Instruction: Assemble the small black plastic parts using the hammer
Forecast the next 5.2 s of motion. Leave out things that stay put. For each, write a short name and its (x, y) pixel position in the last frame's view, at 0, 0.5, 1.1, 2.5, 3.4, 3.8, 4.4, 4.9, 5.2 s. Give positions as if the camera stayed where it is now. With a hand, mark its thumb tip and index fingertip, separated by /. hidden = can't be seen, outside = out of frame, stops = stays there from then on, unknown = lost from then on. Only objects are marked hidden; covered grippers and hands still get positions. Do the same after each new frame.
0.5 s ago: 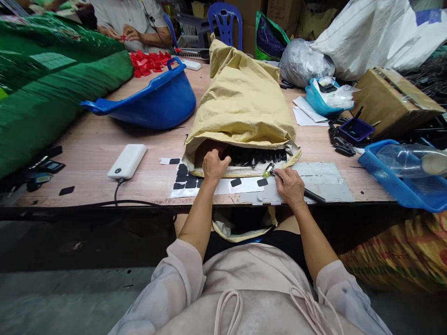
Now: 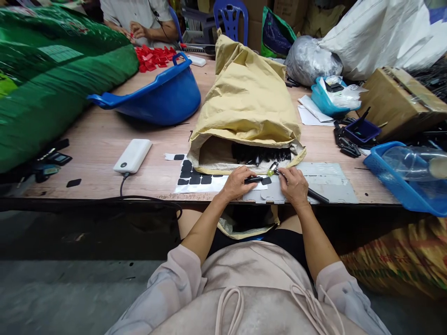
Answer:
small hammer with black handle and yellow-green head: (300, 185) (287, 188) (286, 192) (299, 186) (300, 186) (299, 185) (300, 185) (300, 186) (288, 188)
left hand: (254, 183)/(256, 179) (254, 183)/(255, 179) (255, 183)/(256, 179) (252, 183)/(254, 179) (258, 230)/(261, 229) (234, 151)/(232, 150) (248, 180)/(251, 175) (253, 185)/(254, 180) (254, 185)/(255, 179)
right hand: (281, 175)/(278, 169) (273, 178)/(267, 171) (268, 180)/(261, 174) (282, 173)/(278, 168) (281, 173)/(279, 169) (281, 173)/(278, 168) (281, 173)/(278, 168) (282, 173)/(279, 167) (273, 177)/(266, 171)

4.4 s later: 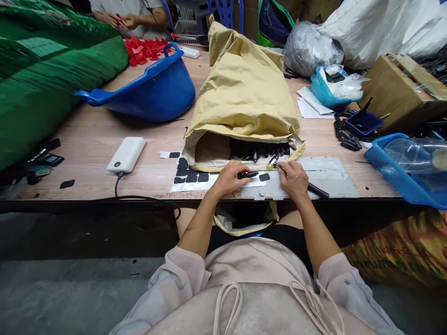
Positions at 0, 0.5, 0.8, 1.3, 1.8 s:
small hammer with black handle and yellow-green head: (299, 181) (300, 181) (287, 183) (284, 188) (294, 182)
right hand: (280, 168)/(277, 163) (281, 168)/(277, 163) (271, 173)/(264, 167) (265, 178)/(257, 173) (278, 171)/(271, 165)

